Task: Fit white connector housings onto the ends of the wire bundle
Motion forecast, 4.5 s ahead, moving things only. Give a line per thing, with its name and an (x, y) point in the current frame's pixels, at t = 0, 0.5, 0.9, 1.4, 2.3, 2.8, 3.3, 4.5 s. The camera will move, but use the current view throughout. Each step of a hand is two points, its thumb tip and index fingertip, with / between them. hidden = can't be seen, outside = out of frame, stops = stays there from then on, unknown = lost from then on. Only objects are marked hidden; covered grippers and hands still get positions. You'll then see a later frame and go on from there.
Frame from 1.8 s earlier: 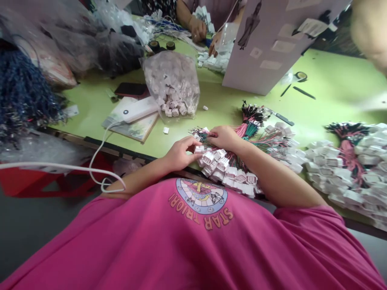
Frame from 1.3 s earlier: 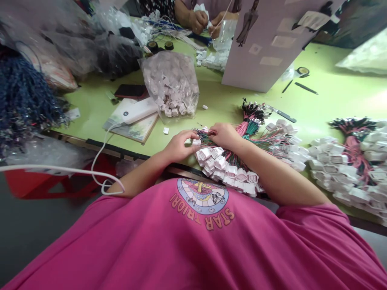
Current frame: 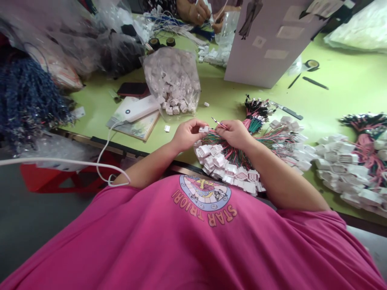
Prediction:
white connector housing: hidden hidden hidden (180, 107) (201, 123) (204, 124) (206, 126) (206, 126)
left hand: (210, 135)/(206, 127) (208, 140)/(207, 132) (187, 129)/(189, 125) (183, 111)/(182, 105) (205, 126)/(205, 121) (209, 131)/(208, 120) (211, 131)/(209, 122) (209, 129)/(209, 124)

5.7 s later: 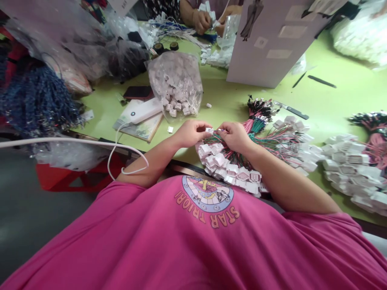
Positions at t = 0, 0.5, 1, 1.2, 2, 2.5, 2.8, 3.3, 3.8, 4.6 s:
white connector housing: hidden hidden hidden hidden (196, 112) (206, 124) (206, 124) (210, 128) (206, 130) (206, 137)
left hand: (213, 136)/(212, 130) (214, 136)/(213, 131) (217, 172)/(221, 159) (192, 123)/(194, 118) (199, 115)/(197, 107) (209, 129)/(211, 119) (210, 129)/(209, 120) (214, 135)/(209, 127) (211, 136)/(208, 128) (209, 141)/(210, 134)
right hand: (218, 132)/(217, 135) (217, 133)/(216, 136) (215, 130)/(214, 127) (213, 132)/(213, 129) (216, 127)/(215, 130) (216, 127)/(218, 132) (217, 127)/(217, 133) (214, 129)/(218, 137) (218, 125)/(214, 129) (222, 131)/(217, 129)

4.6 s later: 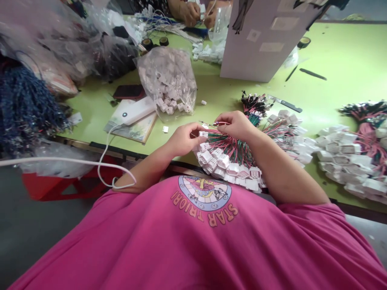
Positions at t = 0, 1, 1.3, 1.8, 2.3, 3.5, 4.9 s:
white connector housing: (203, 135) (207, 128) (207, 127) hidden hidden hidden hidden
left hand: (207, 139)/(206, 132) (211, 134)/(207, 127) (211, 134)/(208, 127) (225, 167)/(230, 154) (180, 114)/(182, 105) (205, 130)/(202, 121) (203, 127)/(202, 119)
right hand: (219, 128)/(214, 126) (214, 127)/(214, 131) (213, 127)/(214, 132) (210, 129)/(209, 127) (212, 132)/(210, 133) (214, 125)/(216, 130) (213, 127)/(209, 128)

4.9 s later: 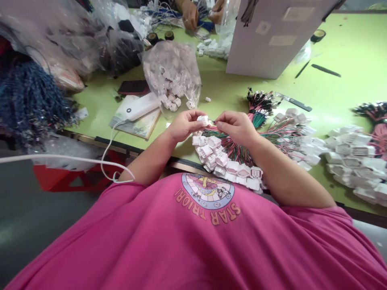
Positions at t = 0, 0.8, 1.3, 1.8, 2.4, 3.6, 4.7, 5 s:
white connector housing: hidden hidden hidden hidden hidden hidden (202, 107) (201, 115)
left hand: (206, 124)/(205, 116) (213, 125)/(210, 121) (212, 130)/(208, 125) (220, 171)/(228, 159) (208, 166)/(212, 146) (185, 120)/(187, 115) (205, 116)/(206, 108) (205, 117)/(206, 113)
right hand: (216, 124)/(213, 125) (215, 126)/(214, 130) (215, 128)/(215, 131) (217, 134)/(215, 132) (214, 130)/(217, 132) (211, 124)/(210, 122) (214, 122)/(220, 121) (216, 123)/(217, 120)

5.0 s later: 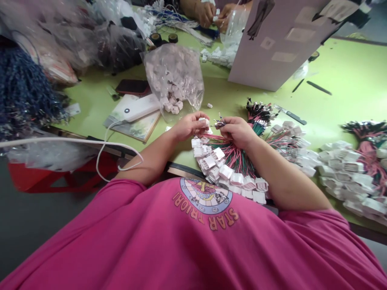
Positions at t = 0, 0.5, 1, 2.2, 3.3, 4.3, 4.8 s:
white connector housing: (204, 122) (204, 126) (205, 126) (209, 130) (209, 126) (206, 125) (209, 129)
left hand: (208, 124)/(209, 120) (206, 117)/(206, 122) (209, 131)/(208, 122) (213, 137)/(212, 128) (215, 127)/(213, 126) (210, 128)/(211, 123) (213, 131)/(213, 126)
right hand: (219, 131)/(220, 129) (216, 128)/(222, 131) (216, 128)/(223, 131) (215, 129)/(220, 134) (216, 129)/(220, 130) (214, 128)/(218, 135) (221, 140)/(221, 141)

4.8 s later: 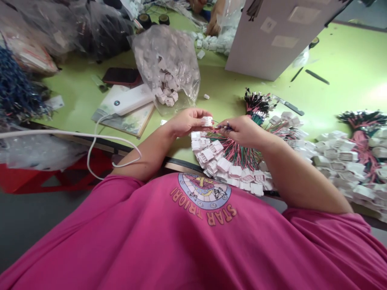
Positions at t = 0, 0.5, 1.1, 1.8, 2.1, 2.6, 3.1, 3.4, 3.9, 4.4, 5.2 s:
white connector housing: hidden hidden hidden hidden hidden hidden (196, 109) (202, 114) (201, 117) stops
left hand: (211, 123)/(211, 118) (212, 125)/(212, 119) (214, 130)/(213, 126) (214, 134)/(213, 126) (225, 177)/(230, 160) (176, 107)/(172, 95) (199, 111)/(199, 105) (203, 114)/(204, 108) (205, 123)/(202, 114) (207, 122)/(204, 114) (205, 125)/(205, 116)
right hand: (219, 132)/(219, 134) (223, 129)/(215, 126) (224, 133)/(215, 131) (222, 128)/(219, 131) (210, 127)/(209, 127) (209, 128)/(206, 127) (212, 123)/(216, 128) (213, 122)/(214, 126) (211, 123)/(216, 129) (214, 119)/(213, 116) (213, 121)/(213, 126)

